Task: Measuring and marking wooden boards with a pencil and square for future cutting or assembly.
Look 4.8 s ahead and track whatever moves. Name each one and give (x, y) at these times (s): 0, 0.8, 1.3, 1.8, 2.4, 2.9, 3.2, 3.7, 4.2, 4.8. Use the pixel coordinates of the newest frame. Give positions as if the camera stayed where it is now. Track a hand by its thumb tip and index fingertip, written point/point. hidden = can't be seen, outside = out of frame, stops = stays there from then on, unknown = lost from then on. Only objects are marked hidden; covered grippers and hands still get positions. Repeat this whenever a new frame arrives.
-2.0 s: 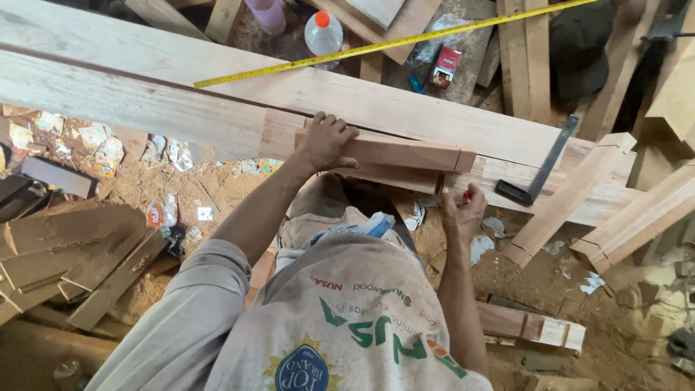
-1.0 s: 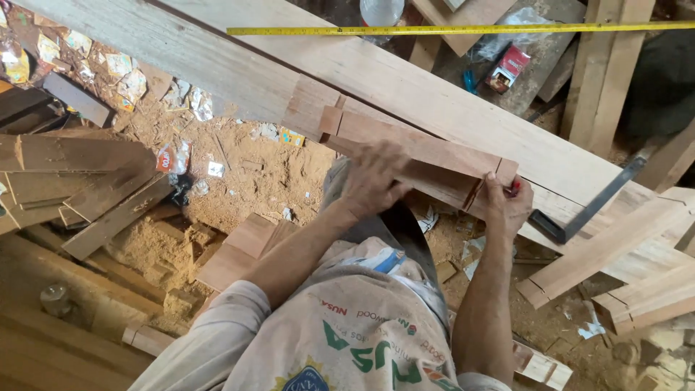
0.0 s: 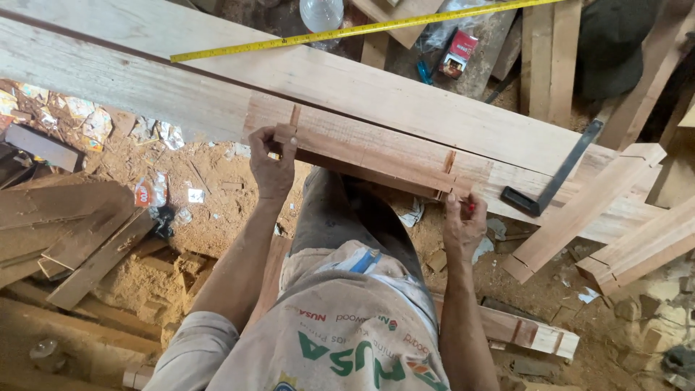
notched wooden strip: (369, 164) (349, 157) (345, 156) (347, 158) (351, 165) (342, 167) (334, 162) (362, 165) (363, 164) (358, 161)
notched wooden strip: (584, 211) (580, 199) (568, 202) (566, 208) (408, 127) (350, 139) (340, 144) (366, 148) (367, 147) (363, 144)
red and clear pen: (471, 203) (556, 240) hidden hidden (475, 184) (423, 163) (421, 157) (435, 179) (449, 202) (470, 196)
left hand: (293, 135)/(272, 128) (278, 134)/(258, 118) (268, 131)/(257, 118) (270, 128)/(256, 122) (277, 136)/(257, 123) (264, 136)/(252, 119) (275, 139)/(256, 120) (287, 142)/(282, 131) (297, 142)/(294, 131) (300, 119)/(275, 95)
right hand: (449, 193)/(467, 190) (537, 224)/(560, 232) (529, 231)/(536, 237) (541, 259)/(519, 232) (445, 192)/(463, 161) (407, 173)/(410, 143) (406, 174)/(411, 148) (460, 186)/(471, 179) (436, 190)/(448, 181) (465, 182)/(469, 177)

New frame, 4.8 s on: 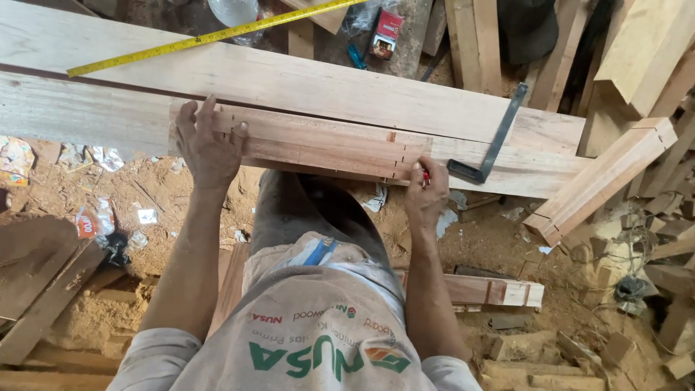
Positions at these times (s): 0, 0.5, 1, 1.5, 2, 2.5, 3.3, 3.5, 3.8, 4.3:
notched wooden strip: (311, 156) (314, 159) (315, 160) (316, 159) (316, 158) (316, 156) (313, 157) (318, 158) (328, 161) (327, 160)
notched wooden strip: (313, 138) (317, 138) (318, 139) (319, 139) (319, 139) (318, 138) (315, 138) (320, 139) (329, 141) (326, 140)
red and clear pen: (426, 177) (431, 190) (418, 191) (416, 193) (434, 168) (427, 167) (427, 166) (430, 164) (437, 167) (435, 170)
left hand: (244, 120)/(213, 98) (252, 121)/(225, 101) (254, 120)/(228, 101) (253, 120)/(229, 102) (239, 123)/(211, 113) (231, 126)/(211, 118) (226, 126)/(209, 124) (230, 130)/(217, 127) (217, 132)/(218, 131) (208, 129)/(205, 127)
right hand: (419, 164)/(422, 159) (443, 181)/(426, 175) (411, 181)/(412, 174) (421, 183)/(410, 180) (419, 165)/(423, 161) (412, 162)/(414, 162) (412, 163)/(415, 164) (414, 163)/(415, 163) (417, 164)/(420, 168) (418, 167)/(421, 170)

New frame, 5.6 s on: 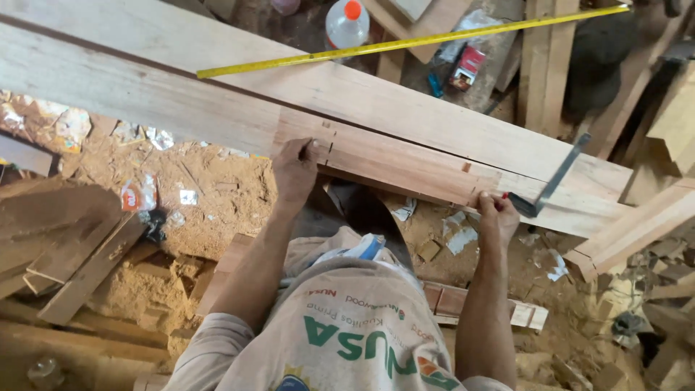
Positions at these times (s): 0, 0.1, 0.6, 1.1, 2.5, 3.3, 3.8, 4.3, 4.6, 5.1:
yellow measuring tape: (415, 41) (415, 41) (431, 46) (433, 56) (473, 177) (453, 171) (454, 171) (452, 171) stops
red and clear pen: (503, 197) (510, 209) (480, 240) (454, 266) (457, 168) (444, 163) stops
left hand: (316, 144)/(312, 141) (316, 144)/(309, 135) (301, 96)/(289, 71) (284, 101)/(276, 95) (330, 135)/(329, 130) (334, 138)/(330, 133) stops
right hand: (484, 195)/(486, 199) (494, 203)/(495, 207) (453, 256)/(448, 259) (452, 256)/(440, 256) (448, 170)/(456, 168) (435, 164)/(441, 164) (436, 165)/(443, 167) (435, 167)/(444, 168) (433, 168)/(444, 168) (433, 165)/(440, 162)

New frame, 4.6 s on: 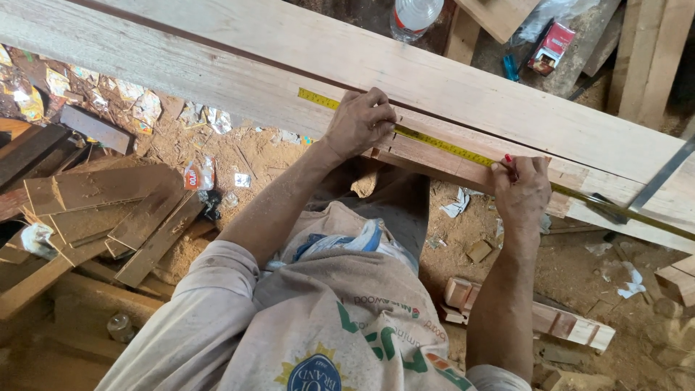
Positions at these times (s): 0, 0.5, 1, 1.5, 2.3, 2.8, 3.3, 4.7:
yellow measuring tape: (510, 171) (506, 170) (525, 176) (519, 174) stops
red and clear pen: (510, 165) (514, 168) (548, 180) (534, 176) (533, 173) stops
left hand: (394, 126)/(390, 123) (395, 130)/(389, 121) (370, 117)/(366, 114) (383, 123)/(383, 117) (383, 126)/(379, 124) stops
right hand: (494, 167)/(507, 168) (497, 166)/(506, 163) (536, 175)/(544, 175) (517, 171)/(529, 175) stops

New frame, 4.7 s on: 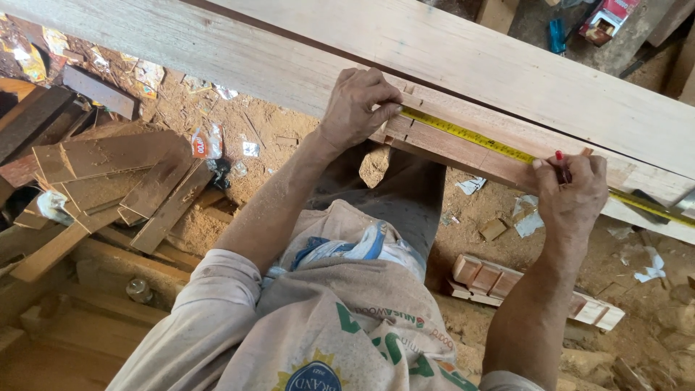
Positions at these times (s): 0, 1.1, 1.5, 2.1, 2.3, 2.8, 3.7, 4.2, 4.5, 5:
yellow measuring tape: (545, 164) (545, 166) (544, 165) (542, 165) (542, 166) (563, 177) (554, 167) (548, 164) (554, 167) (555, 167)
red and clear pen: (560, 163) (562, 164) (560, 164) (559, 162) (554, 161) (548, 163) (544, 158) (587, 186) (527, 182) (513, 184)
left hand: (401, 108)/(397, 105) (403, 111)/(398, 105) (402, 110)/(397, 105) (401, 110)/(396, 106) (398, 109)/(393, 106) (439, 126)/(435, 119) (466, 131)/(452, 125) stops
right hand: (541, 160)/(557, 163) (540, 163)/(555, 164) (539, 162)/(553, 164) (539, 161)/(552, 164) (536, 158)/(549, 161) (529, 161)/(543, 160) (529, 155)/(543, 158) (596, 168)/(565, 155) (556, 180)/(517, 163) (503, 169)/(506, 165)

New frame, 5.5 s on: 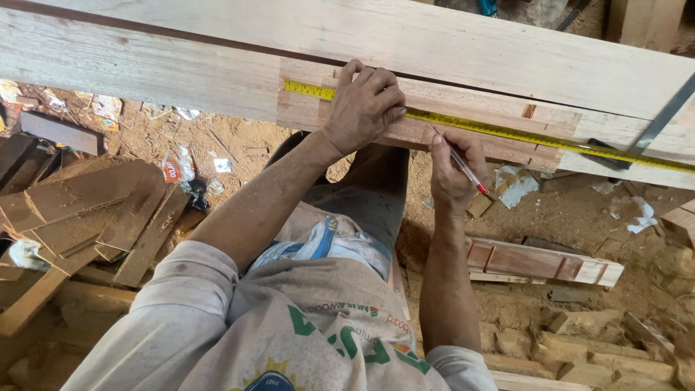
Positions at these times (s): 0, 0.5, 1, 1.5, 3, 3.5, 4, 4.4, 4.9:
right hand: (442, 136)/(445, 137) (438, 137)/(443, 137) (437, 136)/(442, 135) (434, 135)/(441, 135) (435, 137)/(439, 137) (434, 137)/(438, 136) (438, 139)/(442, 138) (436, 138)/(440, 138) (460, 146)/(454, 146)

